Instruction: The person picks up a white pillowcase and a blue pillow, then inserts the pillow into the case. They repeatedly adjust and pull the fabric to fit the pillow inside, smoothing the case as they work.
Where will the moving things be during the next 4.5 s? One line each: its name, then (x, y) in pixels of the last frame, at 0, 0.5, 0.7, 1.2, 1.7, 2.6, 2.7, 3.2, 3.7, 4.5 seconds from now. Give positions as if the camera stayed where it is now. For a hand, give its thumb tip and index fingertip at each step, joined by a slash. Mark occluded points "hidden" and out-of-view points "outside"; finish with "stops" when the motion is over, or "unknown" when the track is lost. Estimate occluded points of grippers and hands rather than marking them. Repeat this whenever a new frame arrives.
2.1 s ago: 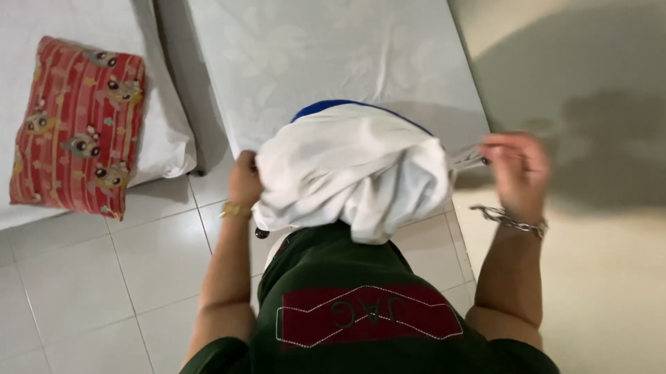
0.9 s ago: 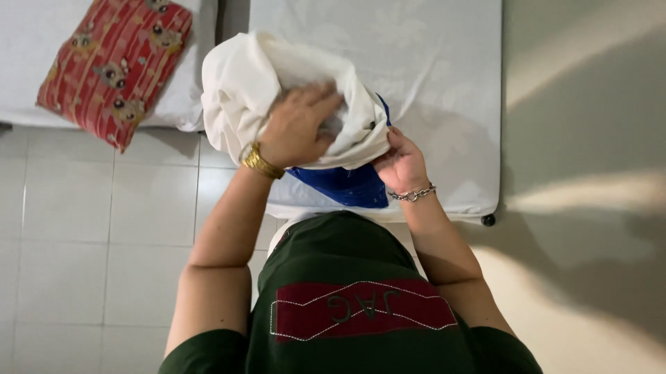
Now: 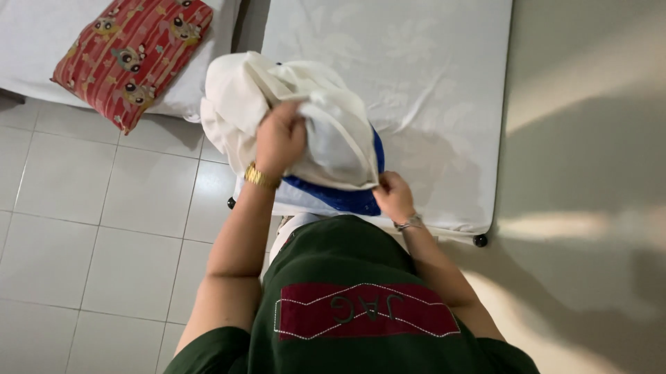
white pillowcase: (297, 116) (315, 166) (309, 172) (311, 178) (326, 171) (360, 102) (376, 121) (381, 145) (363, 155) (368, 157)
blue patterned pillow: (338, 195) (320, 110) (290, 114) hidden hidden (300, 199) (307, 181) (320, 176) (317, 186) (309, 177)
left hand: (299, 122)/(304, 105) (365, 224)/(377, 214) (354, 246)/(367, 230) (366, 248)/(374, 238) (362, 249)/(369, 234) (366, 113)/(385, 90) (334, 74)/(340, 65) (311, 89)/(313, 95) (274, 112)/(272, 116) (315, 140)/(316, 151)
right hand: (376, 183)/(378, 179) (369, 148)/(367, 153) (374, 131)/(371, 130) (360, 125)/(354, 110) (375, 128)/(369, 132) (395, 202)/(404, 168) (424, 194)/(433, 166) (455, 214)/(461, 183) (405, 151)/(407, 143) (391, 166)/(395, 118)

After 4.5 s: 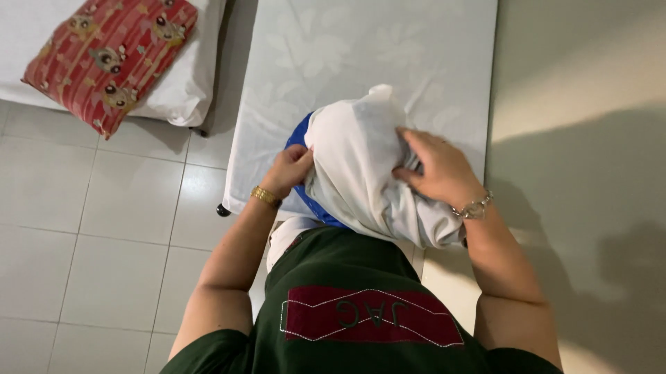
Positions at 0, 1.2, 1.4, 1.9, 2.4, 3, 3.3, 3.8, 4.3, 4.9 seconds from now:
white pillowcase: (369, 166) (360, 177) (357, 176) (368, 148) (384, 79) (351, 126) (338, 145) (287, 124) (277, 128) (262, 153)
blue patterned pillow: (310, 187) (310, 129) (311, 129) (322, 202) (362, 185) (343, 205) (319, 208) (264, 165) (196, 112) (172, 123)
left hand: (314, 148)/(315, 158) (292, 180)/(301, 180) (296, 175)/(300, 173) (298, 150)/(304, 146) (301, 106)/(299, 115) (349, 193)/(353, 181) (342, 219)/(347, 209) (243, 138)/(246, 131) (267, 168)/(269, 163) (176, 190)/(183, 181)
right hand: (395, 176)/(399, 129) (412, 164)/(406, 154) (399, 171)/(395, 166) (416, 223)/(467, 168) (440, 143)/(453, 124) (389, 164)/(435, 131) (385, 161)/(416, 136) (368, 156)/(392, 133) (323, 138)/(327, 118) (277, 252)/(268, 235)

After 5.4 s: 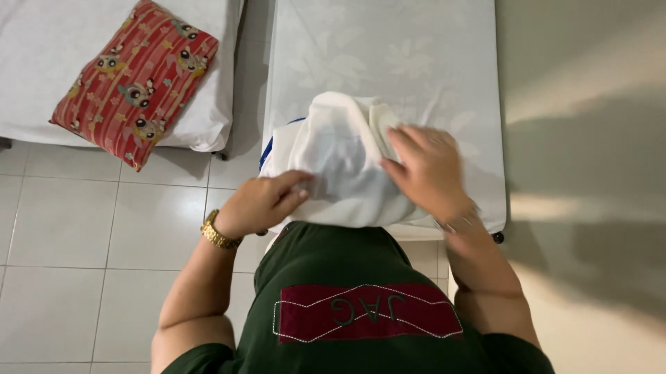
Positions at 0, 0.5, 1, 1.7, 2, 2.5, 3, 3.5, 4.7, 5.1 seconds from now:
white pillowcase: (346, 164) (369, 172) (375, 157) (404, 156) (403, 156) (414, 182) (409, 182) (391, 178) (430, 153) (411, 194)
blue patterned pillow: (268, 154) (288, 157) (296, 148) (334, 133) (334, 130) (354, 133) (349, 141) (339, 132) (344, 141) (348, 148)
left hand: (304, 195)/(310, 181) (311, 232)/(309, 228) (303, 174)/(295, 175) (343, 159)/(336, 153) (336, 152)/(332, 158) (346, 163)/(341, 156) (352, 185)/(347, 181) (319, 157)/(309, 159) (363, 172)/(358, 170) (327, 186)/(320, 185)
right hand: (383, 161)/(389, 133) (423, 254)/(414, 249) (466, 161)/(469, 156) (441, 160)/(442, 143) (431, 163)/(431, 149) (538, 237)/(519, 220) (441, 194)/(446, 162) (438, 205)/(440, 181) (449, 178)/(447, 165) (439, 235)/(440, 222)

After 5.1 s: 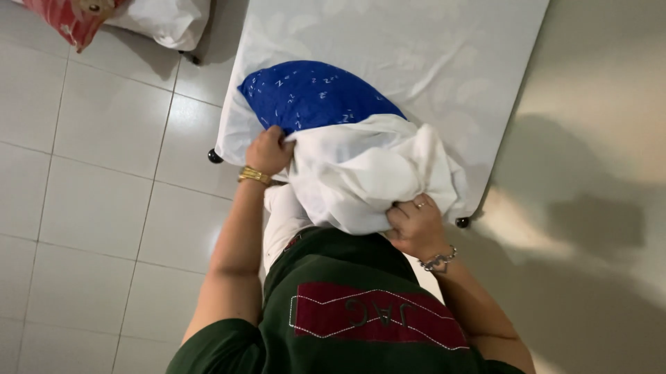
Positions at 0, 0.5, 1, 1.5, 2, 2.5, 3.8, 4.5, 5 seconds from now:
white pillowcase: (373, 171) (362, 179) (404, 166) (382, 188) (373, 202) (424, 102) (450, 24) (354, 56) (342, 62)
blue patterned pillow: (314, 99) (298, 93) (291, 106) (298, 122) (291, 126) (322, 154) (347, 119) (316, 180) (322, 179)
left hand: (285, 136)/(278, 133) (322, 117)/(331, 108) (316, 113)/(315, 98) (328, 206)/(325, 202) (299, 170)/(296, 160) (345, 188)/(350, 147) (308, 183)/(299, 178) (321, 133)/(322, 127) (333, 143)/(327, 139)
right hand: (385, 226)/(390, 214) (368, 236)/(367, 230) (417, 209)/(427, 192) (435, 144)/(442, 130) (371, 170)/(380, 169) (410, 151)/(408, 138) (418, 113)/(418, 113) (339, 188)/(336, 188) (394, 143)/(403, 133)

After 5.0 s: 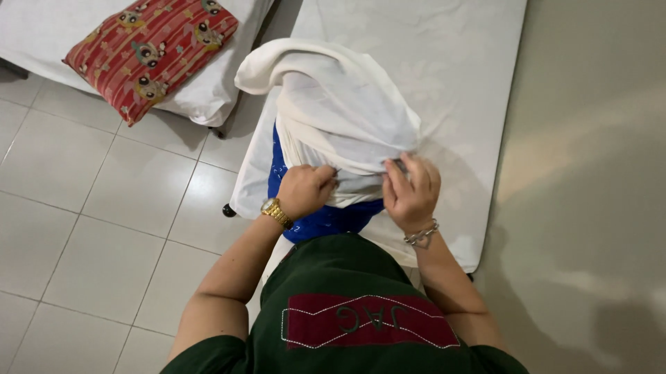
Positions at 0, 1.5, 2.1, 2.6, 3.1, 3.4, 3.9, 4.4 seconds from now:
white pillowcase: (341, 114) (252, 148) (259, 174) (279, 194) (298, 176) (298, 171) (304, 179) (291, 150)
blue patterned pillow: (325, 208) (219, 225) (242, 262) (273, 257) (300, 254) (300, 244) hidden hidden
left hand: (334, 180)/(330, 177) (269, 211)/(265, 208) (297, 225)/(293, 221) (363, 269)/(361, 259) (383, 247)/(386, 239) (366, 248)/(371, 224) (215, 199)/(224, 193) (255, 109)/(257, 93)
right hand: (384, 174)/(390, 163) (310, 180)/(308, 172) (346, 202)/(339, 201) (369, 214)/(380, 205) (358, 190)/(358, 175) (365, 178)/(362, 159) (333, 147)/(326, 142) (394, 159)/(382, 149)

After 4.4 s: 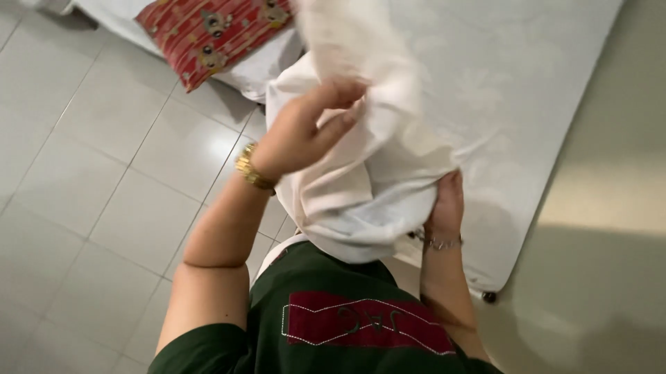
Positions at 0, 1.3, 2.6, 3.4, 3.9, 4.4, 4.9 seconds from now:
white pillowcase: (359, 151) (368, 144) (408, 183) (394, 190) (377, 202) (370, 206) (410, 175)
blue patterned pillow: hidden (318, 201) (324, 148) (314, 154) (319, 167) (323, 180) (327, 192)
left hand: (342, 111)/(348, 95) (304, 142)/(310, 137) (333, 206)/(343, 198) (337, 109)/(344, 106) (315, 149)/(315, 146) (361, 137)/(365, 146) (320, 138)/(333, 145)
right hand: (455, 173)/(443, 162) (398, 238)/(399, 229) (338, 200)/(335, 178) (371, 221)/(370, 209) (358, 231)/(350, 226) (332, 253)/(328, 240) (408, 214)/(407, 209)

